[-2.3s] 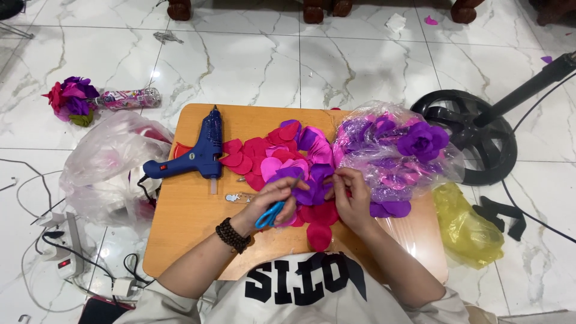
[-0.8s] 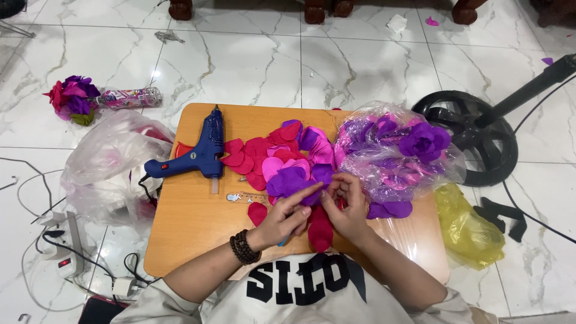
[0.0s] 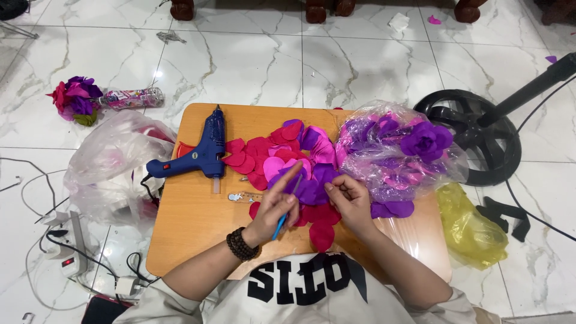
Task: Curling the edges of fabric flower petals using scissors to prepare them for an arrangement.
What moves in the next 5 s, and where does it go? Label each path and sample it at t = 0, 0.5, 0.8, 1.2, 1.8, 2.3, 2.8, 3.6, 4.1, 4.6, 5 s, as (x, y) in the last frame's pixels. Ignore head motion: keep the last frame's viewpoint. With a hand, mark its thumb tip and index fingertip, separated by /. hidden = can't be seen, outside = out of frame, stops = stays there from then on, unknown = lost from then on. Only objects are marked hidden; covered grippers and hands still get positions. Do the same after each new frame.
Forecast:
blue-handled scissors: (287, 209) (297, 212) (286, 202) (294, 208) (296, 211) (291, 205) (296, 212) (290, 204) (284, 198) stops
left hand: (294, 198)/(300, 165) (305, 202)/(317, 181) (292, 189)/(303, 167) (300, 199)/(320, 195) (303, 202)/(315, 189) (298, 194)/(309, 174) (303, 202)/(319, 186) (298, 194)/(312, 174) (288, 185)/(302, 166) (287, 183)/(305, 171) unknown
right hand: (326, 184)/(327, 188) (321, 192)/(323, 195) (327, 186)/(326, 189) (334, 182)/(330, 180) (327, 190)/(325, 190) (324, 192)/(326, 195) (321, 193)/(324, 195) (321, 193)/(323, 195) (333, 179)/(332, 168) (328, 177)/(328, 168) (332, 174)/(331, 172)

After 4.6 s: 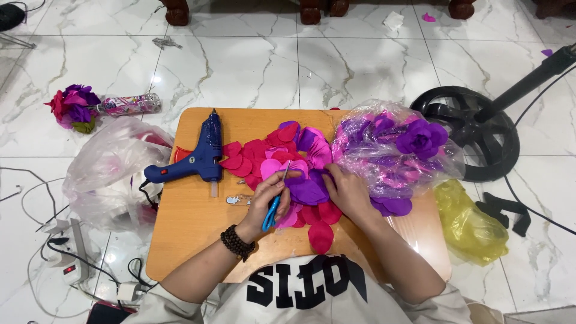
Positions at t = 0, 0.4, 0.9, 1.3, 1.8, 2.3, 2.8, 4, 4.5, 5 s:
blue-handled scissors: (277, 197) (278, 197) (280, 196) (277, 194) (278, 196) (294, 211) (293, 210) (275, 197) (289, 214) (291, 213)
purple fabric petal: (321, 178) (323, 179) (325, 174) (328, 167) (327, 169) (317, 194) (314, 194) (307, 190) (320, 195) (309, 187)
right hand: (325, 176)/(324, 167) (328, 173)/(327, 171) (335, 170)/(333, 166) (338, 169)/(342, 177) (339, 173)/(343, 184) (324, 191)/(320, 199) (323, 188)/(319, 195) (321, 186)/(316, 187) (322, 188)/(314, 179) (319, 190)/(317, 192)

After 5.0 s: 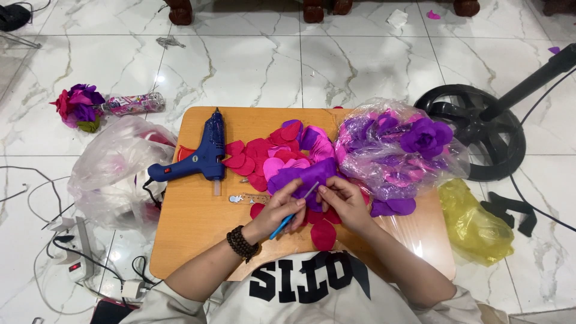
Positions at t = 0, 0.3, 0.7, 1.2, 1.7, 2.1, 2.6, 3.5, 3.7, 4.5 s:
blue-handled scissors: (294, 212) (294, 206) (283, 196) (287, 202) (281, 193) (283, 195) (284, 195) (300, 214) (299, 212) (294, 212)
purple fabric petal: hidden hidden hidden hidden (334, 179) (326, 175) (329, 168) (315, 192) (315, 190) (323, 190)
left hand: (302, 201)/(313, 184) (300, 199)/(313, 187) (288, 186)/(296, 159) (295, 191)/(308, 175) (283, 181)/(297, 165) (286, 183)/(301, 172) (288, 183)/(302, 173) (306, 207)/(320, 196) (306, 202)/(316, 205) (301, 199)/(317, 188)
right hand: (322, 189)/(319, 190) (319, 194)/(319, 199) (324, 187)/(324, 193) (320, 191)/(320, 198) (333, 178)/(337, 174) (335, 176)/(340, 176) (341, 172)/(342, 171) (326, 190)/(321, 189) (324, 189)/(322, 203) (330, 185)/(325, 186)

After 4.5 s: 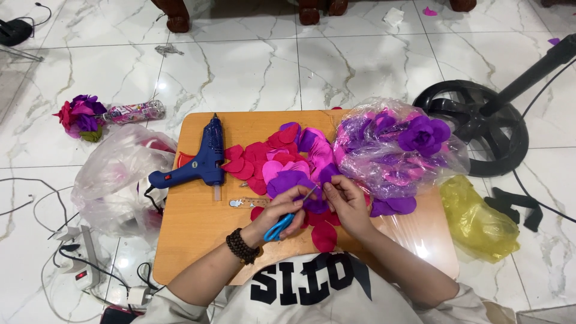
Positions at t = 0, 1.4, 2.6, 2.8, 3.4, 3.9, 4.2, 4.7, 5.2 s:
blue-handled scissors: (292, 213) (294, 213) (289, 209) (297, 216) (286, 206) (285, 203) (286, 205) (287, 207) (298, 224)
purple fabric petal: (320, 191) (312, 187) (313, 186) (303, 189) (305, 187) (311, 196) (311, 196) (311, 196) hidden
purple fabric petal: hidden hidden hidden hidden hidden (332, 176) (326, 173) (325, 175) (319, 188)
left hand: (298, 200)/(314, 189) (300, 201)/(312, 181) (295, 198)/(304, 171) (303, 208)/(316, 191) (289, 193)/(299, 169) (288, 191)/(297, 169) (289, 191)/(301, 172) (293, 194)/(303, 171) (311, 215)/(317, 183)
right hand: (328, 185)/(323, 186) (321, 190)/(320, 192) (323, 188)/(323, 193) (317, 195)/(315, 199) (316, 194)/(321, 201) (336, 178)/(343, 171) (335, 174)/(338, 174) (337, 173)/(335, 173) (324, 187)/(319, 188)

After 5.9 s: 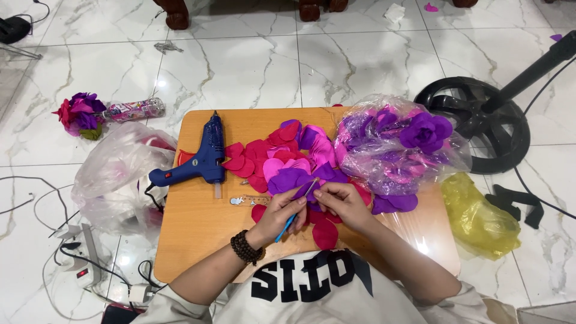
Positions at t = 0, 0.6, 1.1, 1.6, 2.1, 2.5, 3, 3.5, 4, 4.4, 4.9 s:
blue-handled scissors: (297, 210) (288, 204) (297, 209) (290, 209) (292, 205) (297, 216) (285, 202) (283, 198) (299, 215) stops
purple fabric petal: hidden hidden hidden hidden hidden hidden hidden (329, 175) (320, 191) (315, 190) (312, 185)
left hand: (304, 200)/(317, 184) (292, 193)/(299, 163) (303, 201)/(312, 182) (296, 195)/(318, 193) (296, 193)/(308, 183) (304, 204)/(317, 185) (289, 188)/(297, 161) (286, 184)/(298, 168) (305, 205)/(319, 185) (302, 201)/(315, 186) (306, 203)/(315, 183)
right hand: (315, 193)/(317, 203) (329, 181)/(326, 190) (323, 189)/(323, 200) (326, 183)/(322, 190) (342, 177)/(326, 176) (317, 194)/(316, 198) (315, 191)/(317, 193) (331, 175)/(333, 169) (324, 185)/(329, 184) (323, 192)/(320, 185) (316, 189)/(316, 191)

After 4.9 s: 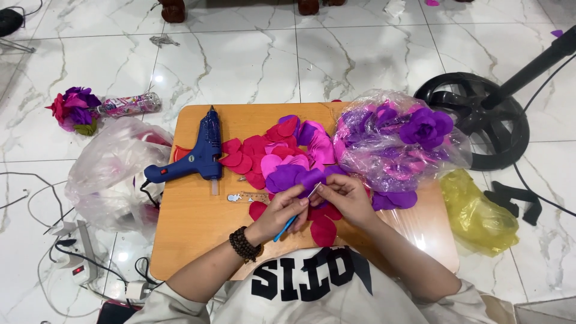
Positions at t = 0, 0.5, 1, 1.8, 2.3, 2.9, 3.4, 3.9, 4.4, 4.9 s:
blue-handled scissors: (297, 212) (294, 211) (284, 201) (279, 195) (287, 200) (277, 190) (275, 191) (277, 191) (276, 192) (281, 197)
left hand: (305, 201)/(314, 180) (301, 198)/(310, 171) (291, 187)/(303, 167) (284, 183)/(294, 158) (292, 188)/(303, 171) (281, 178)/(287, 153) (277, 177)/(285, 157) (278, 177)/(289, 160) (276, 178)/(288, 164) (283, 180)/(293, 163)
right hand: (315, 186)/(315, 189) (316, 187)/(313, 194) (318, 188)/(316, 198) (320, 186)/(317, 195) (317, 186)/(313, 194) (317, 190)/(325, 199) (335, 173)/(327, 166) (330, 180)/(314, 163) (331, 168)/(331, 160) (340, 165)/(340, 155)

